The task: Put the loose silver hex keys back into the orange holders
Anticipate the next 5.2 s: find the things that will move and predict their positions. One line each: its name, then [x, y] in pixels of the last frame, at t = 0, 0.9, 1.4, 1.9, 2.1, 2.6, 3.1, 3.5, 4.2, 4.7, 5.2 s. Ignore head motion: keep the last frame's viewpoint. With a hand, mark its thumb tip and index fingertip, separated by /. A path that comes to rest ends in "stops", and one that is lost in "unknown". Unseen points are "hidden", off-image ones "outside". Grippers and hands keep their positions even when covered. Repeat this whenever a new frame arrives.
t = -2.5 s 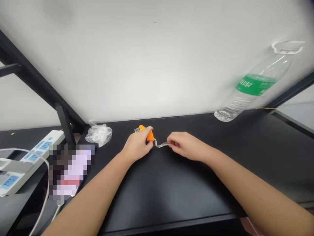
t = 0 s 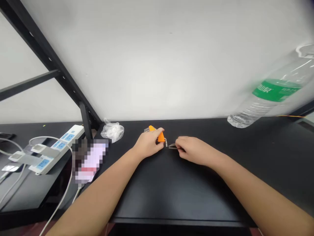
orange hex key holder: [161, 137] [164, 145] [167, 142] [170, 146] [165, 139] [166, 140] [162, 139] [164, 139] [163, 138] [164, 139] [166, 141]
large silver hex key: [166, 142] [170, 150] [172, 146] [176, 151] [171, 145] [171, 144] [167, 143] [168, 143] [167, 143] [168, 144] [171, 145]
left hand: [162, 143]/[164, 131] [166, 151]/[171, 140] [168, 148]/[172, 139] [170, 148]/[174, 140] [166, 143]/[170, 133] [167, 144]/[170, 133] [163, 143]/[170, 130] [164, 143]/[171, 129] [163, 143]/[167, 134] [163, 144]/[168, 135] [166, 146]/[171, 136]
right hand: [182, 149]/[180, 151] [174, 149]/[168, 146] [174, 144]/[173, 148] [171, 139]/[171, 142] [174, 139]/[173, 142] [174, 140]/[177, 145] [182, 145]/[180, 144] [182, 146]/[179, 146] [181, 149]/[181, 151] [184, 148]/[180, 147] [181, 143]/[178, 142]

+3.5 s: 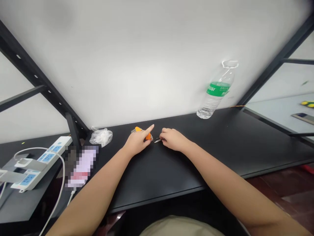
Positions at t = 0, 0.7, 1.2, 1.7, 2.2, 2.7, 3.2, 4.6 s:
left hand: [149, 140]/[153, 127] [148, 140]/[150, 132] [148, 141]/[151, 133] [151, 142]/[153, 133] [153, 142]/[155, 134] [150, 140]/[152, 130] [148, 140]/[148, 130] [151, 142]/[151, 133]
right hand: [164, 140]/[162, 140] [163, 142]/[164, 144] [164, 140]/[161, 140] [161, 137]/[159, 137] [157, 135]/[158, 136] [158, 135]/[156, 136] [167, 140]/[167, 142] [162, 137]/[162, 137]

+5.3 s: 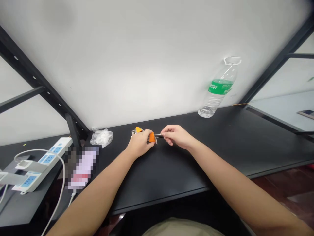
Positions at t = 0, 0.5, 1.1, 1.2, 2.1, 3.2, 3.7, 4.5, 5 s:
small silver hex key: hidden hidden [162, 139] [161, 143] [156, 136] [155, 135] [153, 134] hidden hidden
right hand: [162, 133]/[163, 135] [155, 135]/[152, 136] [167, 142]/[167, 143] [167, 143]/[166, 143] [160, 137]/[156, 137] [155, 135]/[153, 133] [153, 145]/[151, 134] [168, 144]/[167, 145] [161, 134]/[159, 134]

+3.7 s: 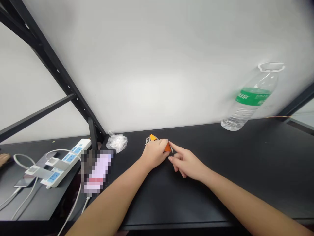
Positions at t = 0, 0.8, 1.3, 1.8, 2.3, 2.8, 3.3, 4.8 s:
large silver hex key: [172, 151] [171, 151] [176, 153] stops
tiny silver hex key: hidden [179, 153] [176, 143] [175, 146] [177, 145] [178, 146] [179, 147] [174, 144]
left hand: [167, 151]/[168, 145] [167, 151]/[167, 143] [171, 153]/[172, 143] [171, 153]/[172, 143] [171, 154]/[173, 143] [172, 156]/[175, 143] [172, 155]/[175, 143] [172, 153]/[173, 145]
right hand: [171, 157]/[168, 143] [186, 156]/[185, 158] [180, 146]/[177, 145] [180, 147]/[178, 148] [180, 146]/[178, 147] [183, 146]/[181, 146] [183, 145]/[181, 146] [175, 144]/[175, 145]

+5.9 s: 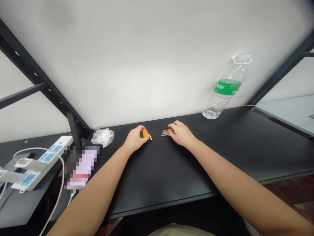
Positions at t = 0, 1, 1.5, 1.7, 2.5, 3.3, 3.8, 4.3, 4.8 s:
orange hex key holder: [145, 134] [160, 137] [156, 139] [147, 137] [146, 136] [147, 136] [147, 136] [147, 137] [152, 139]
large silver hex key: [151, 138] [158, 142] [164, 145] [164, 144] [161, 149] stops
left hand: [150, 138]/[147, 131] [163, 143]/[162, 135] [159, 145]/[159, 138] [151, 142]/[149, 136] [150, 141]/[148, 135] [151, 141]/[149, 134] [151, 141]/[149, 134] [151, 142]/[149, 134] [156, 146]/[156, 138]
right hand: [169, 130]/[168, 130] [159, 129]/[162, 137] [160, 129]/[164, 137] [162, 130]/[169, 138] [166, 141]/[173, 146] [167, 149]/[168, 150] [175, 145]/[174, 144] [168, 150]/[168, 151] [169, 136]/[168, 132]

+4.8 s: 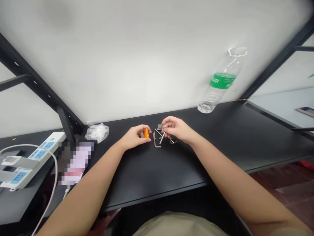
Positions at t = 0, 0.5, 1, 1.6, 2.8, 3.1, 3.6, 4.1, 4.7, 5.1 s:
orange hex key holder: [147, 134] [148, 141] [145, 139] [146, 138] [142, 132] [141, 131] [142, 132] [146, 137] [142, 131] [140, 132]
silver hex key: [162, 137] [159, 132] [153, 137] hidden [148, 140] stops
silver hex key: hidden hidden hidden hidden [166, 122] [159, 126] [150, 138] stops
left hand: [151, 140]/[150, 133] [151, 149]/[152, 142] [149, 146]/[150, 138] [149, 145]/[151, 137] [147, 140]/[148, 131] [146, 137]/[146, 128] [147, 138]/[147, 130] [149, 144]/[151, 134] [146, 138]/[147, 129] [143, 138]/[144, 128]
right hand: [164, 131]/[163, 126] [159, 130]/[162, 129] [158, 141]/[158, 141] [159, 142]/[155, 146] [166, 126]/[165, 123] [158, 132]/[157, 130] [152, 139]/[149, 138] [173, 134]/[172, 133] [175, 142]/[173, 141] [175, 144]/[173, 143]

